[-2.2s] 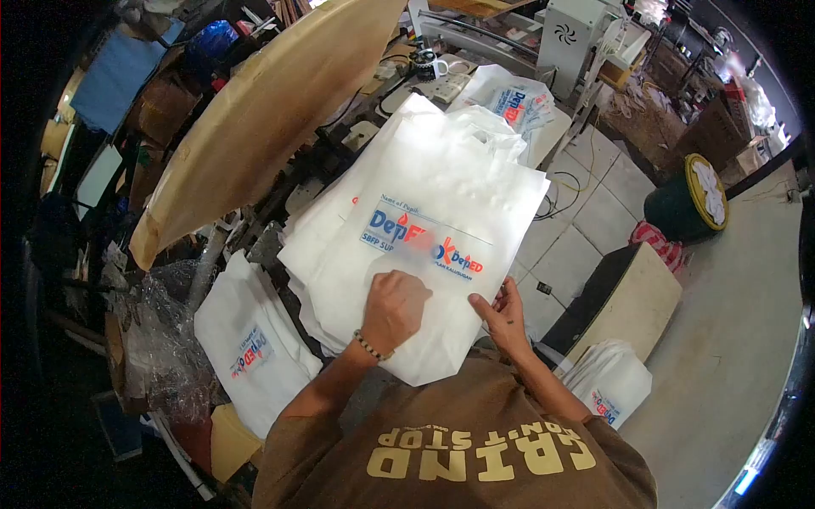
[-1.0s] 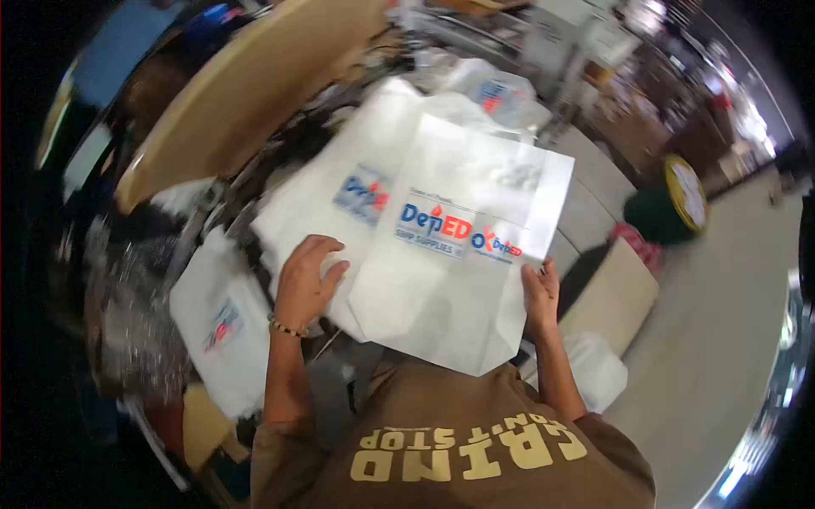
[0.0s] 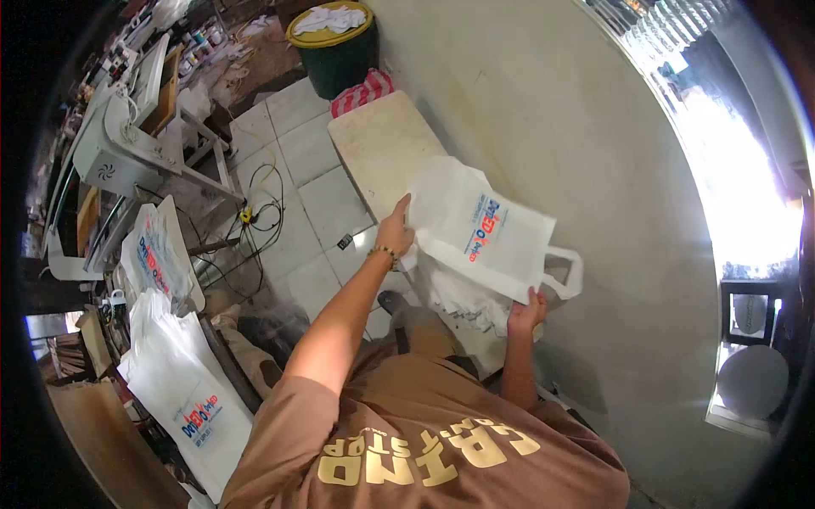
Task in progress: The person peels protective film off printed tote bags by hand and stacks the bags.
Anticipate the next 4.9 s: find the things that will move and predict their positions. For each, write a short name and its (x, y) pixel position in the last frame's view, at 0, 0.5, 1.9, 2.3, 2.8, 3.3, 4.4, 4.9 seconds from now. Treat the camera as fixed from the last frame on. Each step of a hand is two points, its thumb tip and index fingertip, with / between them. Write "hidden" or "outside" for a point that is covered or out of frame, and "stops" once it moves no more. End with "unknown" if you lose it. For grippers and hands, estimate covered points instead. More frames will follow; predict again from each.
white printed tote bag: (481, 230) (463, 234) (463, 234) (463, 234) (463, 234) (463, 234) (463, 234) hidden
white printed tote bag: (191, 407) (191, 407) (192, 448) (194, 446) (194, 451) (192, 447) (248, 223) (471, 237)
translucent film sheet: (199, 416) (199, 416) (199, 416) (190, 446) (192, 447) (233, 445) hidden hidden
left hand: (409, 227)/(407, 192) (408, 298)/(401, 277) (198, 419)/(181, 416) (184, 423)/(181, 423) (215, 435)/(213, 437) (274, 475)/(270, 473) (231, 437)/(207, 439) (234, 434)/(211, 434)
right hand: (522, 292)/(534, 286) (495, 293)/(495, 294) (240, 397)/(224, 377) (245, 402)/(226, 379) (241, 406)/(223, 381) (228, 390)/(222, 363) (342, 191)/(354, 174) (463, 273)/(478, 266)

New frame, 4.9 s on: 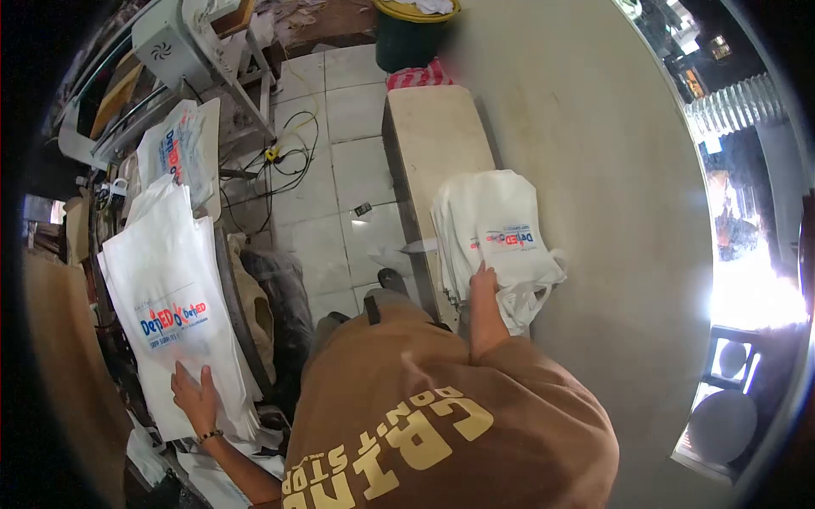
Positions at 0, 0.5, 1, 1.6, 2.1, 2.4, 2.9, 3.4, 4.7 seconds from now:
white printed tote bag: (502, 232) (501, 233) (480, 235) (480, 235) (480, 235) (480, 235) (480, 235) (480, 235) hidden
white printed tote bag: (172, 318) (172, 318) (172, 318) (191, 318) (172, 327) (170, 332) (157, 344) (150, 346) (485, 233)
translucent film sheet: (173, 321) (173, 321) (173, 321) (173, 321) (173, 319) (165, 332) (169, 350) (269, 413) (302, 349)
left hand: (204, 366)/(175, 360) (205, 366)/(177, 359) (212, 367)/(179, 361) (151, 320)/(135, 305) (138, 309)/(135, 304) (147, 331)/(144, 330) (192, 373)/(189, 370) (260, 463)/(262, 454) (284, 370)/(284, 358)
right hand: (478, 264)/(491, 263) (468, 276)/(476, 280) (471, 253)/(477, 252) (212, 318)/(210, 261) (225, 318)/(212, 275) (225, 322)/(210, 275) (219, 320)/(205, 270) (194, 258)/(183, 227) (469, 255)/(464, 261)

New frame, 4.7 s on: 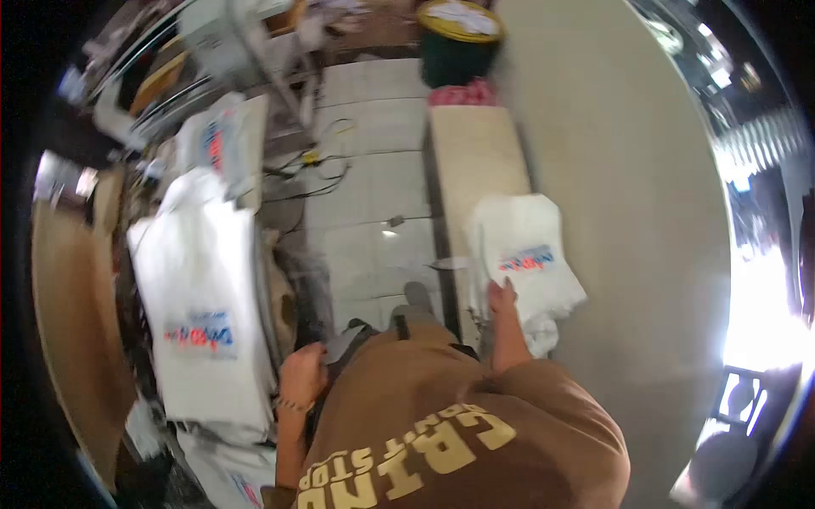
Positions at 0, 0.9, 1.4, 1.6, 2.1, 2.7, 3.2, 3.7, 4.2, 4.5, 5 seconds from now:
white printed tote bag: (525, 255) (480, 287) (480, 287) (480, 287) (480, 287) (480, 287) (480, 287) hidden hidden hidden hidden
white printed tote bag: (197, 321) (204, 334) (199, 333) (200, 333) (207, 332) (209, 312) (341, 215) (409, 244) (399, 240) stops
translucent film sheet: (199, 333) (199, 333) (199, 333) (201, 337) (218, 329) (167, 311) (154, 333) (135, 308) (152, 343) (167, 369) (257, 423)
left hand: (321, 361)/(323, 350) (189, 335)/(159, 319) (243, 360)/(229, 348) (239, 358)/(231, 352) (198, 323)/(201, 324) (132, 327)/(130, 328) (119, 337)/(120, 334) (118, 304)/(118, 304) (121, 349)/(124, 351) (148, 394)/(151, 397) (245, 418)/(248, 424)
right hand: (506, 274)/(500, 279) (247, 341)/(246, 311) (252, 347)/(249, 307) (254, 353)/(246, 308) (257, 351)/(248, 305) (272, 320)/(259, 279) (414, 225)/(410, 199) (460, 254)/(460, 239) (399, 249)/(421, 231) (374, 255)/(395, 239) (370, 252)/(395, 238)

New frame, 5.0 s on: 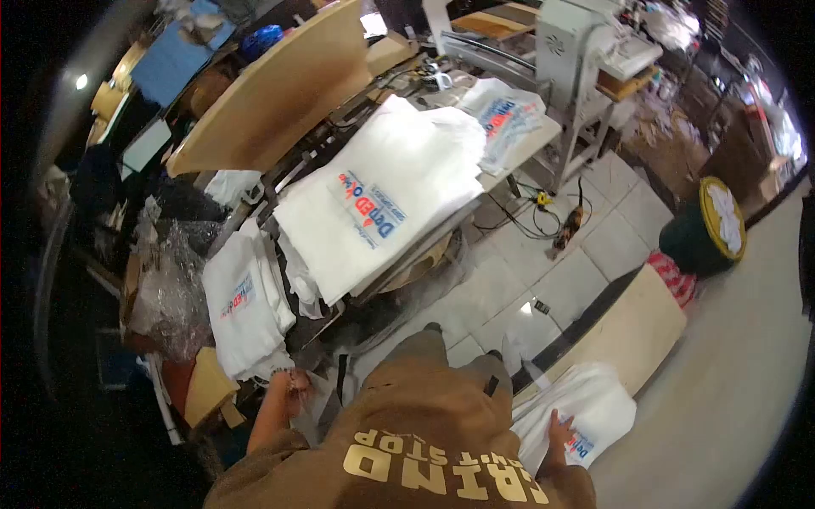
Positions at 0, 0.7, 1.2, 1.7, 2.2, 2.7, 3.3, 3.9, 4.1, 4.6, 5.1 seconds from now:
white printed tote bag: (376, 201) (376, 201) (369, 203) (367, 202) (367, 201) (364, 200) (366, 205) (357, 201) (358, 204) (376, 210) (608, 371)
translucent film sheet: (369, 207) (369, 207) (369, 207) (369, 207) (368, 206) (374, 210) (367, 181) (297, 164) (250, 231) hidden hidden
left hand: (314, 379)/(308, 383) (345, 247)/(332, 219) (367, 248)/(367, 231) (365, 251)/(370, 230) (362, 250)/(365, 235) (368, 214)/(369, 213) (349, 125)/(350, 128) (264, 160)/(263, 154) (214, 226)/(214, 238) (245, 299)/(246, 280) (369, 275)/(387, 256)
right hand: (553, 405)/(573, 412) (462, 303)/(469, 293) (382, 254)/(402, 234) (383, 254)/(405, 234) (382, 253)/(406, 232) (376, 256)/(403, 231) (380, 261)/(401, 236) (382, 254)/(414, 230) (401, 242)/(435, 222) (412, 242)/(414, 219) (568, 376)/(608, 390)

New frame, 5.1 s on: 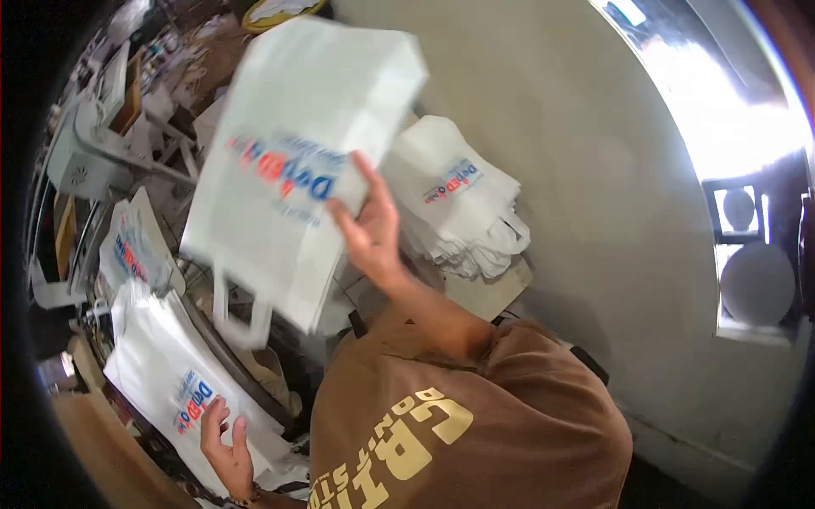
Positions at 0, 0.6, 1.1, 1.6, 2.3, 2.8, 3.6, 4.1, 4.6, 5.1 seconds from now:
white printed tote bag: (299, 165) (456, 179) (443, 162) (448, 170) (446, 178) (441, 177) (426, 192) stops
translucent film sheet: (192, 401) (192, 401) (192, 401) (192, 401) (192, 401) (192, 401) (192, 401) (200, 406) (194, 408) outside
left hand: (238, 419)/(219, 399) (293, 378)/(281, 360) (298, 366)/(286, 352) (299, 352)/(287, 339) (300, 339)/(290, 326) (221, 376)/(215, 369) (224, 404)/(203, 398) (205, 402)/(201, 401) (162, 432)/(165, 430) outside
right hand: (324, 208)/(348, 157) (432, 187)/(445, 206) (413, 185)/(422, 187) (452, 221)/(467, 230) (443, 225)/(459, 222) (452, 204)/(466, 205) (223, 383)/(209, 363) (231, 383)/(216, 367) (230, 383)/(208, 359) (217, 372)/(205, 353)

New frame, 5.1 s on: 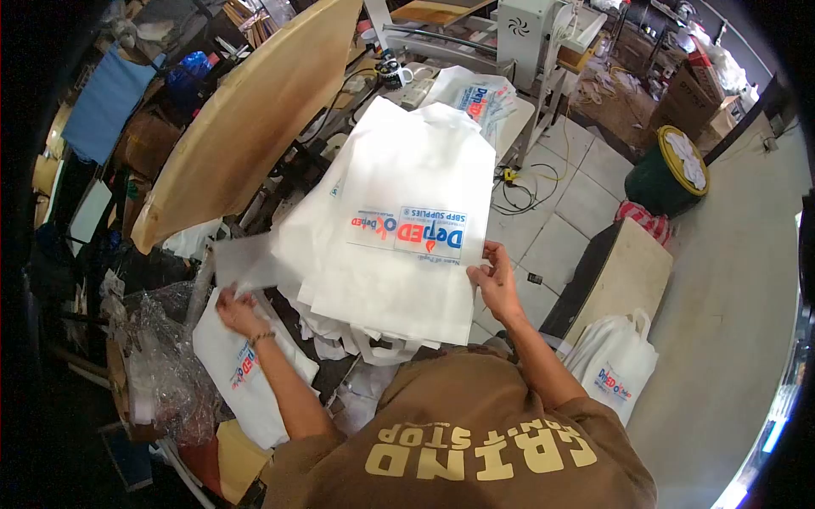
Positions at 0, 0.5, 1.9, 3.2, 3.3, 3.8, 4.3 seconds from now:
white printed tote bag: (611, 377) (611, 377) hidden (619, 390) (620, 391) (613, 387) (632, 393)
white printed tote bag: (405, 223) (428, 228) (692, 380) (577, 506) outside outside (594, 496)
left hand: (226, 286)/(226, 283) (313, 272)/(312, 258) (347, 271)/(334, 255) (606, 366)/(595, 344) (607, 364)/(596, 346) (599, 356)/(599, 345) (610, 403)/(585, 401)
right hand: (469, 263)/(477, 243) (473, 245)/(488, 227) (686, 402)/(703, 399) outside outside outside (573, 507)/outside

